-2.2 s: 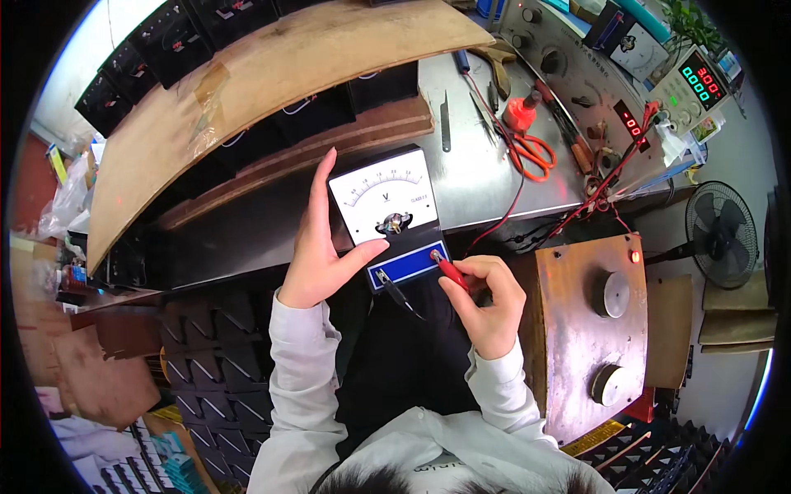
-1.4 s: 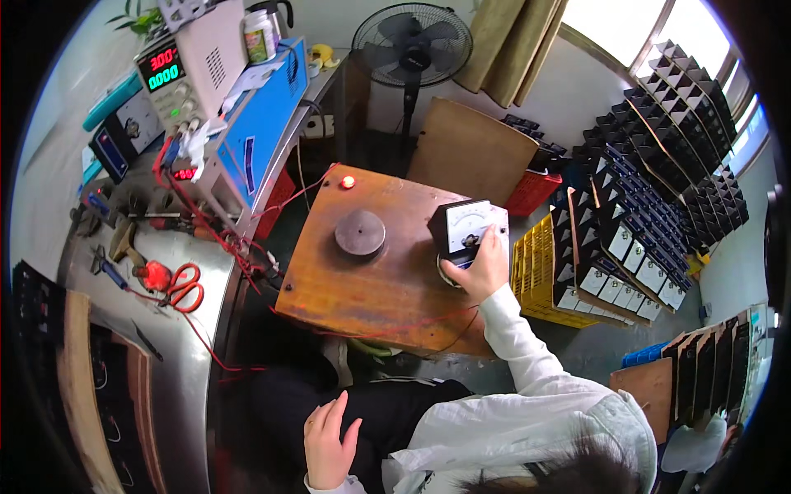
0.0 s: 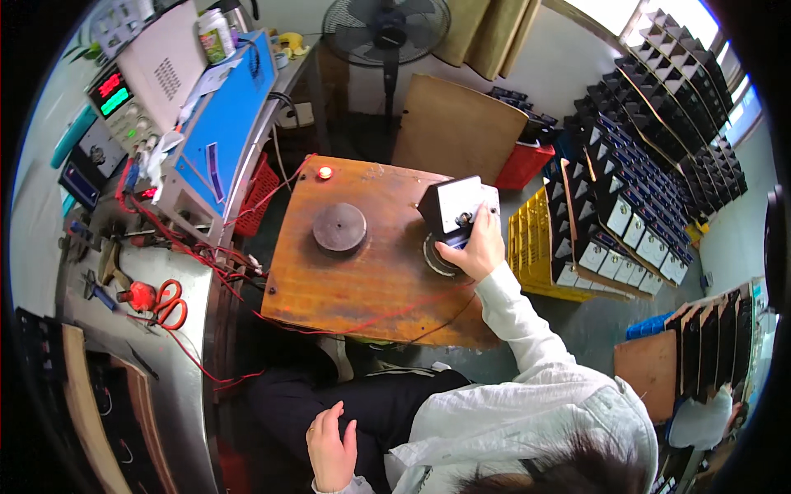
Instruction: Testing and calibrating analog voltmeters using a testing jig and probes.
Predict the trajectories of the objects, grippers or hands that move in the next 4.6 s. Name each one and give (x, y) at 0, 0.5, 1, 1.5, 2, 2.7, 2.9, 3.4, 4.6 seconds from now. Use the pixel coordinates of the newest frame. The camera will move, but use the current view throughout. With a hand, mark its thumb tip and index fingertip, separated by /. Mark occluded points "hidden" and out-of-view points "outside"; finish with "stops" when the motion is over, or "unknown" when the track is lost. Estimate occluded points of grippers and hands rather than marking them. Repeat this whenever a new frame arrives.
analog voltmeter with white dial and blue panel: (452, 210) (424, 218) (199, 441) (193, 448) (190, 443) outside outside hidden hidden
red alligator clip test lead: hidden hidden (232, 425) (239, 431) (239, 424) (305, 440) (286, 405) (299, 402) (329, 408)
black alligator clip test lead: hidden hidden hidden (243, 468) (242, 462) (301, 448) (283, 413) (296, 409) (322, 415)
left hand: (349, 422)/(339, 404) (320, 436)/(291, 424) (225, 453)/(166, 460) (214, 458)/(150, 458) (217, 455)/(147, 452) outside outside outside unknown
right hand: (437, 246)/(482, 203) (406, 262)/(442, 209) (236, 441)/(190, 405) (252, 436)/(229, 421) (245, 434)/(237, 420) (308, 449)/(299, 445) (291, 415)/(281, 412) (302, 408)/(292, 405) (326, 418)/(317, 411)

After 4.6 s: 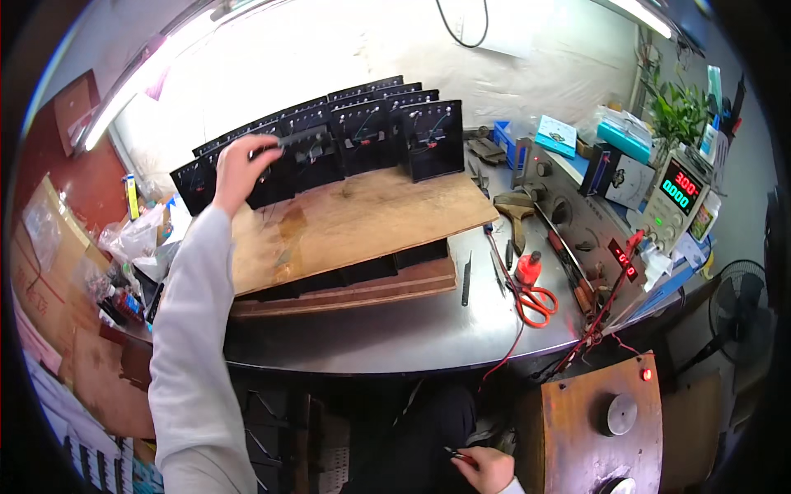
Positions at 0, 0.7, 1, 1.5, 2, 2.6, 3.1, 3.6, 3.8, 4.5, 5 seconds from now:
analog voltmeter with white dial and blue panel: (267, 173) (274, 246) (374, 357) (407, 352) (401, 350) (397, 351) (534, 434) (632, 484) (633, 481) (632, 482) (632, 475)
red alligator clip test lead: (467, 459) (475, 458) (468, 448) (423, 418) (453, 392) (440, 394) hidden hidden hidden hidden hidden
black alligator clip test lead: (457, 454) (465, 451) (453, 442) (408, 404) (399, 404) (395, 405) hidden hidden hidden hidden hidden
left hand: (276, 156)/(273, 144) (270, 264)/(227, 202) (365, 369)/(328, 301) (400, 374)/(378, 304) (391, 369)/(367, 298) (388, 370)/(365, 304) (476, 460)/(490, 436) (457, 428)/(438, 457) (462, 425)/(459, 436) (443, 449)/(450, 429) (427, 445)/(439, 423)
right hand: (454, 458)/(460, 450) (462, 456)/(470, 449) (448, 447)/(459, 438) (407, 410)/(419, 406) (451, 397)/(462, 395) (420, 393)/(441, 364) (502, 464)/(577, 437) (608, 486)/outside (609, 482)/outside (607, 482)/outside (602, 476)/(645, 485)

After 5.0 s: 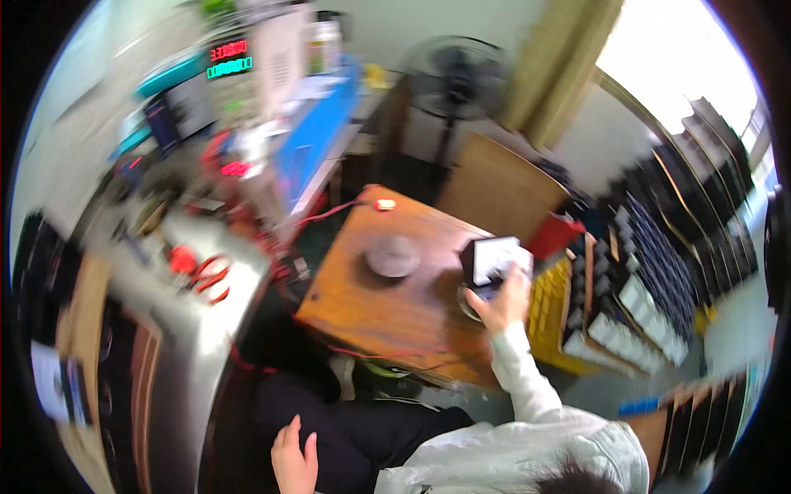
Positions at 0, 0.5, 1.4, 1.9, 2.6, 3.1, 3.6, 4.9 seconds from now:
analog voltmeter with white dial and blue panel: (493, 266) (204, 423) (202, 422) (207, 425) hidden outside hidden hidden
analog voltmeter with white dial and blue panel: (58, 385) (58, 385) (58, 385) (58, 385) (58, 385) (58, 385) (58, 385) (197, 416)
red alligator clip test lead: hidden hidden (262, 415) (281, 410) (309, 405) (340, 378) (337, 409) (276, 439)
black alligator clip test lead: hidden hidden (251, 456) (257, 461) (302, 412) (332, 385) (328, 414) (258, 441)
left hand: (314, 437)/(298, 416) (228, 436)/(156, 414) (223, 440)/(144, 420) (224, 436)/(147, 416) unknown
right hand: (466, 294)/(515, 262) (247, 442)/(211, 379) (265, 423)/(263, 408) (287, 411)/(288, 404) (307, 415)/(298, 410) (339, 386)/(330, 380) (336, 420)/(327, 410) (265, 443)/(267, 435)

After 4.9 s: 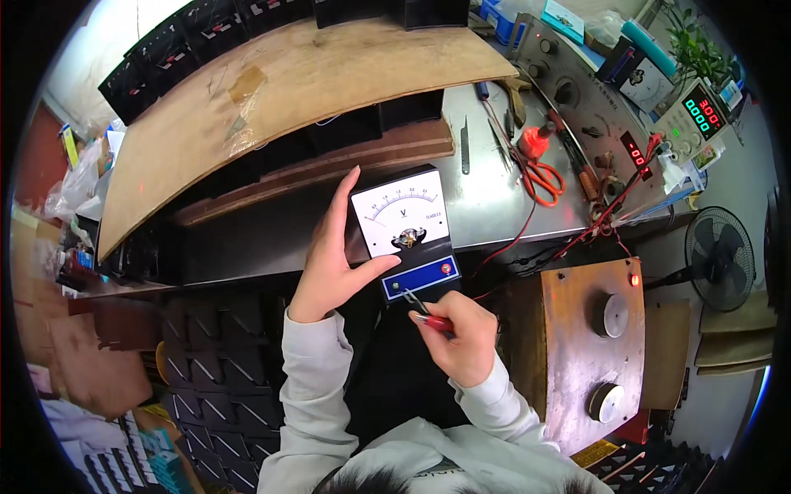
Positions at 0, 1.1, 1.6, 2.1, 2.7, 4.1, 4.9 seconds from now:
analog voltmeter with white dial and blue panel: (405, 233) (402, 225) (481, 299) (621, 395) (621, 391) (417, 253) (397, 248)
red alligator clip test lead: (435, 322) (459, 277) hidden hidden hidden hidden (442, 307)
black alligator clip test lead: (417, 305) (405, 295) hidden hidden hidden hidden (396, 319)
left hand: (388, 258)/(354, 170) (391, 254)/(347, 167) (452, 333)/(451, 273) (482, 355)/(502, 325) (467, 378)/(485, 353) (419, 290)/(379, 210) (387, 278)/(360, 190)
right hand: (418, 313)/(434, 311) (446, 290)/(467, 268) (439, 340)/(516, 286) (598, 391)/(626, 415) (597, 387)/(628, 414) (411, 309)/(480, 248) (427, 308)/(476, 258)

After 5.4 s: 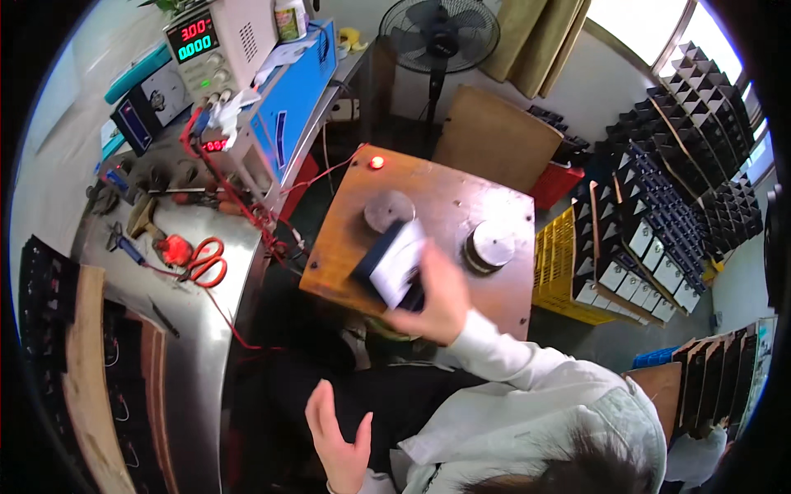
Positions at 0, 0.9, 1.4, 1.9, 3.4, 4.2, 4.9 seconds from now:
analog voltmeter with white dial and blue panel: (395, 266) (498, 219) (500, 217) (437, 225) (210, 424) outside outside
red alligator clip test lead: hidden hidden hidden hidden (268, 409) (332, 419) (364, 338)
black alligator clip test lead: hidden hidden hidden hidden (261, 450) (325, 427) (356, 346)
left hand: (356, 411)/(318, 387) (294, 373)/(258, 362) (293, 372)/(262, 363) (304, 413)/(278, 399) (231, 440)/(158, 432) outside outside
right hand: (396, 315)/(427, 247) (473, 244)/(528, 217) (474, 243)/(529, 216) (416, 268)/(466, 211) (274, 416)/(267, 403) (326, 426)/(316, 422) (359, 348)/(354, 340)

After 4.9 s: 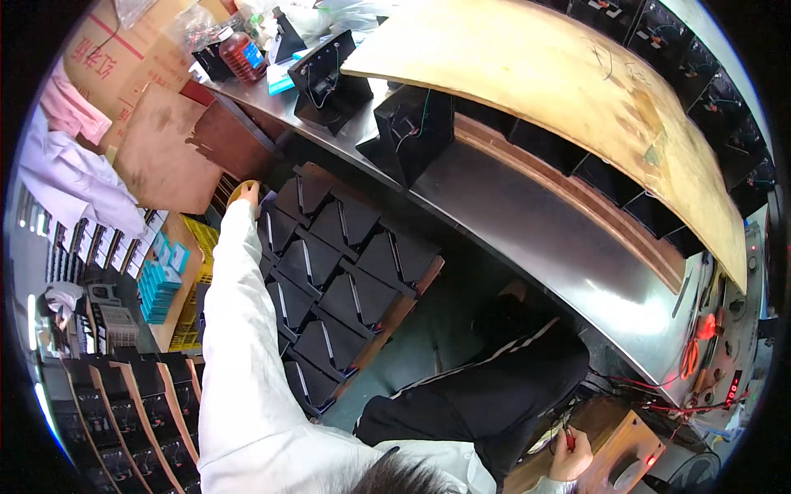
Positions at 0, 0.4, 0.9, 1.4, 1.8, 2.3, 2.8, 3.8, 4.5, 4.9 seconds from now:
analog voltmeter with white dial and blue panel: hidden hidden hidden hidden (726, 202) (649, 333) (649, 335) (650, 340) outside outside
red alligator clip test lead: (570, 440) (553, 422) (562, 421) (546, 439) (561, 428) (578, 422) (595, 391) (621, 383) hidden hidden
black alligator clip test lead: (566, 429) (550, 413) (562, 410) (546, 429) (561, 417) (577, 404) (590, 367) (580, 363) hidden hidden
left hand: (266, 200)/(258, 181) (256, 191)/(246, 173) (638, 122)/(667, 41) (744, 218)/(754, 218) (700, 182)/(697, 80) (613, 329)/(646, 253) (611, 331)/(655, 246) (604, 335)/(644, 248) (568, 435)/(598, 423) (562, 448)/(574, 451)
right hand: (563, 431)/(571, 429) (546, 416)/(556, 414) (553, 412)/(565, 410) (539, 433)/(549, 430) (553, 423)/(564, 420) (568, 406)/(582, 409) (585, 378)/(598, 385) (607, 356)/(663, 350) outside outside

